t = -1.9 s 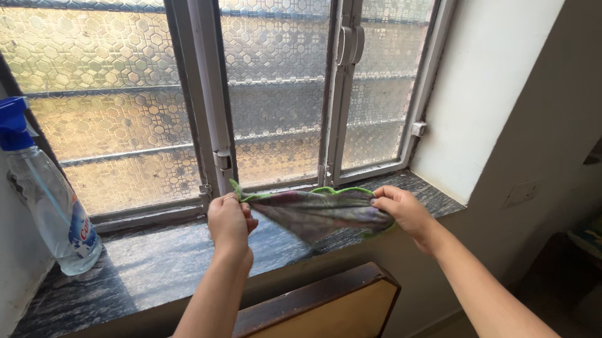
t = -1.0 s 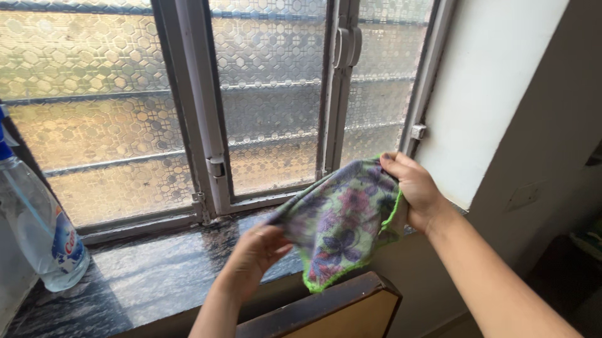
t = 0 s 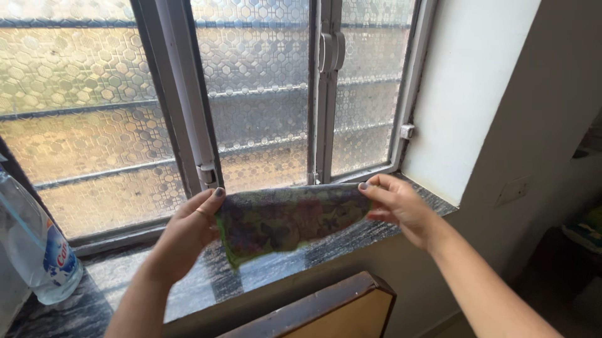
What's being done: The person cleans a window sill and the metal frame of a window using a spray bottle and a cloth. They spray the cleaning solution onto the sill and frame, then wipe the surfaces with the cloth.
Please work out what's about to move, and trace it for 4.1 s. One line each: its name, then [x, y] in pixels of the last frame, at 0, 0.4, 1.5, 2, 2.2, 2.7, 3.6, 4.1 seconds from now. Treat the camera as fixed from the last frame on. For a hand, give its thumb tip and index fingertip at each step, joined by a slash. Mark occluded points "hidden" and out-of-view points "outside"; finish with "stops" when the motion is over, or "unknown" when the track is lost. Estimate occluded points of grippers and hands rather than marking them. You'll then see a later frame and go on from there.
floral cloth with green trim: [292, 219] [277, 241] [248, 255] [238, 262] [223, 257] [219, 275] [179, 260] [122, 273]
left hand: [217, 197]/[233, 208] [288, 234]/[287, 220] [275, 259]/[265, 238] [262, 270]/[254, 249] [248, 260]/[241, 240] [241, 283]/[235, 258] [205, 261]/[196, 245] [158, 268]/[145, 251]
right hand: [362, 187]/[365, 193] [299, 207]/[292, 215] [288, 240]/[283, 236] [294, 250]/[285, 244] [286, 258]/[286, 243] [286, 258]/[285, 244] [249, 266]/[244, 254] [192, 288]/[187, 274]

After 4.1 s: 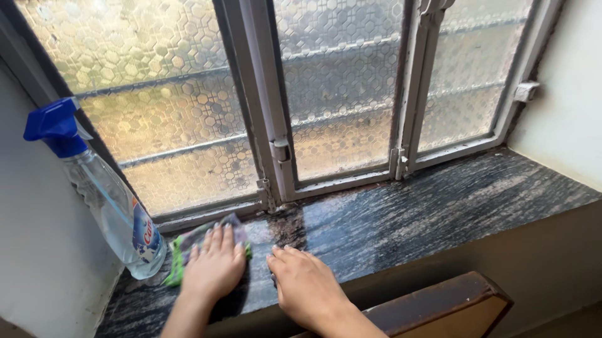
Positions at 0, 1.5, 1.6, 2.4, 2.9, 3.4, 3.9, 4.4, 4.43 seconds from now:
floral cloth with green trim: [205, 248] [126, 313] [125, 301] [131, 267] [131, 269] [116, 316] outside [253, 240] [264, 238]
clear spray bottle with blue nozzle: [106, 199] [122, 189] [134, 187] [152, 184] [152, 181] [150, 188] [103, 214] stops
left hand: [238, 245]/[224, 226] [152, 326]/[136, 294] [150, 299]/[129, 278] [157, 254]/[133, 245] [158, 256]/[135, 249] [144, 316]/[110, 298] [224, 306]/[199, 272] [283, 234]/[264, 217] [293, 236]/[273, 218]
right hand: [279, 274]/[271, 257] [139, 248]/[161, 229] [143, 246]/[168, 227] [159, 246]/[181, 221] [163, 247]/[183, 223] [149, 255]/[173, 226] [126, 269]/[149, 242] [338, 219]/[342, 207] [339, 219]/[342, 208]

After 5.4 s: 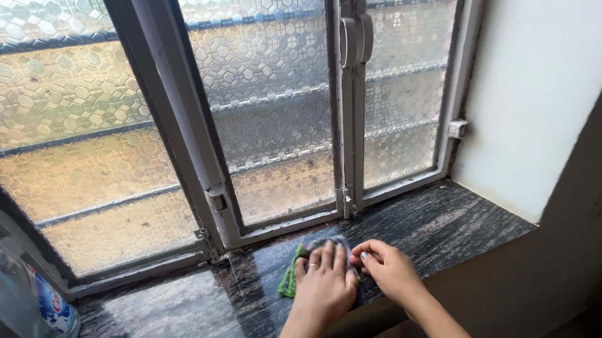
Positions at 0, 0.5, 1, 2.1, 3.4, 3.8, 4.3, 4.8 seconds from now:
floral cloth with green trim: [315, 263] [339, 273] [332, 245] [437, 185] [448, 243] [392, 264] [361, 308] [422, 322]
left hand: [347, 268]/[335, 244] [303, 254]/[325, 246] [305, 232]/[304, 213] [419, 202]/[414, 193] [422, 246]/[419, 232] [383, 268]/[379, 258] [335, 259]/[333, 260] [396, 296]/[399, 236]
right hand: [363, 254]/[353, 253] [387, 245]/[380, 241] [318, 264]/[320, 244] [450, 189]/[435, 184] [454, 255]/[441, 236] [389, 272]/[382, 259] [371, 272]/[353, 273] [428, 291]/[401, 274]

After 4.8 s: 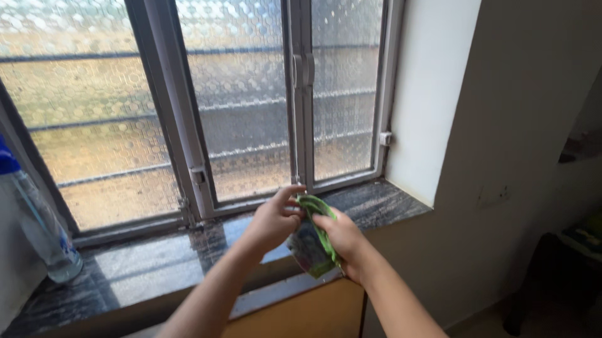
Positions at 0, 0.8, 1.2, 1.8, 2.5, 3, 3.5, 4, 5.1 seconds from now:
floral cloth with green trim: [313, 237] [318, 169] [277, 135] [158, 145] [148, 152] [145, 150] [153, 181] [160, 191] [154, 182]
left hand: [299, 222]/[305, 193] [309, 156]/[299, 146] [274, 118]/[265, 109] [141, 128]/[130, 113] [165, 180]/[170, 163] [166, 169]/[169, 147] [167, 201]/[169, 178] [172, 216]/[176, 194] [144, 192]/[157, 173]
right hand: [316, 219]/[305, 213] [354, 182]/[357, 182] [335, 148]/[336, 151] [217, 159]/[230, 158] [247, 171]/[259, 171] [248, 193]/[255, 193] [229, 205]/[235, 204] [188, 206]/[194, 203] [194, 184]/[205, 181]

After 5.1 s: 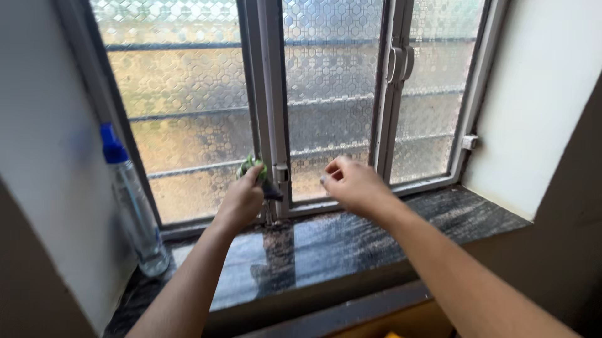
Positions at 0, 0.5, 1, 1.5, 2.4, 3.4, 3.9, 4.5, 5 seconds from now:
floral cloth with green trim: [258, 177] [261, 162] [273, 157] [263, 94] [243, 28] [234, 20] outside [244, 29] [249, 97]
left hand: [251, 187]/[259, 166] [250, 165]/[260, 139] [262, 159]/[273, 140] [293, 128]/[284, 92] [277, 70]/[265, 38] [247, 67]/[249, 33] [277, 18]/outside [274, 63]/[259, 36] [273, 119]/[265, 96]
right hand: [323, 184]/[327, 180] [317, 181]/[323, 174] [335, 180]/[341, 172] [380, 156]/[380, 154] [251, 38]/[257, 8] [259, 59]/[261, 16] [252, 83]/[262, 33] [263, 121]/[275, 67] [268, 121]/[267, 70]

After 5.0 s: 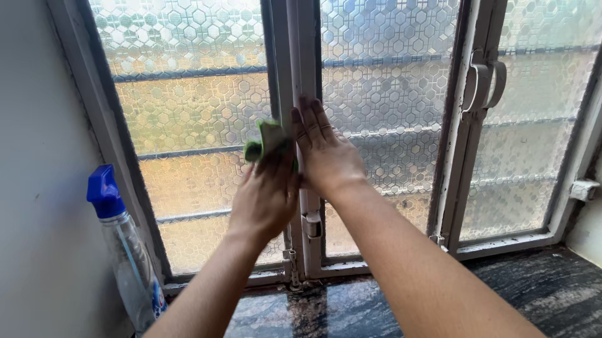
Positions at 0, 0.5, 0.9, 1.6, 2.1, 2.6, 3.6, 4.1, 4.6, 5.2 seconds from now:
floral cloth with green trim: [270, 144] [252, 65] [287, 96] [281, 145] [289, 221] [286, 229] [263, 272] [216, 287] [222, 288] [160, 274]
clear spray bottle with blue nozzle: [129, 258] [129, 258] [129, 258] [129, 258] [129, 258] [129, 258] [129, 258] [129, 258] [129, 258] [225, 265]
left hand: [299, 173]/[292, 142] [277, 90]/[272, 50] [345, 139]/[308, 93] [289, 160]/[287, 139] [310, 235]/[297, 223] [301, 238]/[292, 231] [254, 284]/[262, 268] [203, 296]/[208, 281] [218, 296]/[218, 288] [137, 267]/[151, 272]
right hand: [295, 171]/[296, 108] [282, 195]/[296, 109] [286, 214]/[310, 161] [340, 240]/[331, 211] [330, 247]/[335, 220] [321, 249]/[331, 218] [305, 279]/[320, 237] [236, 298]/[232, 284] [81, 274]/[142, 229] [180, 240]/[201, 221]

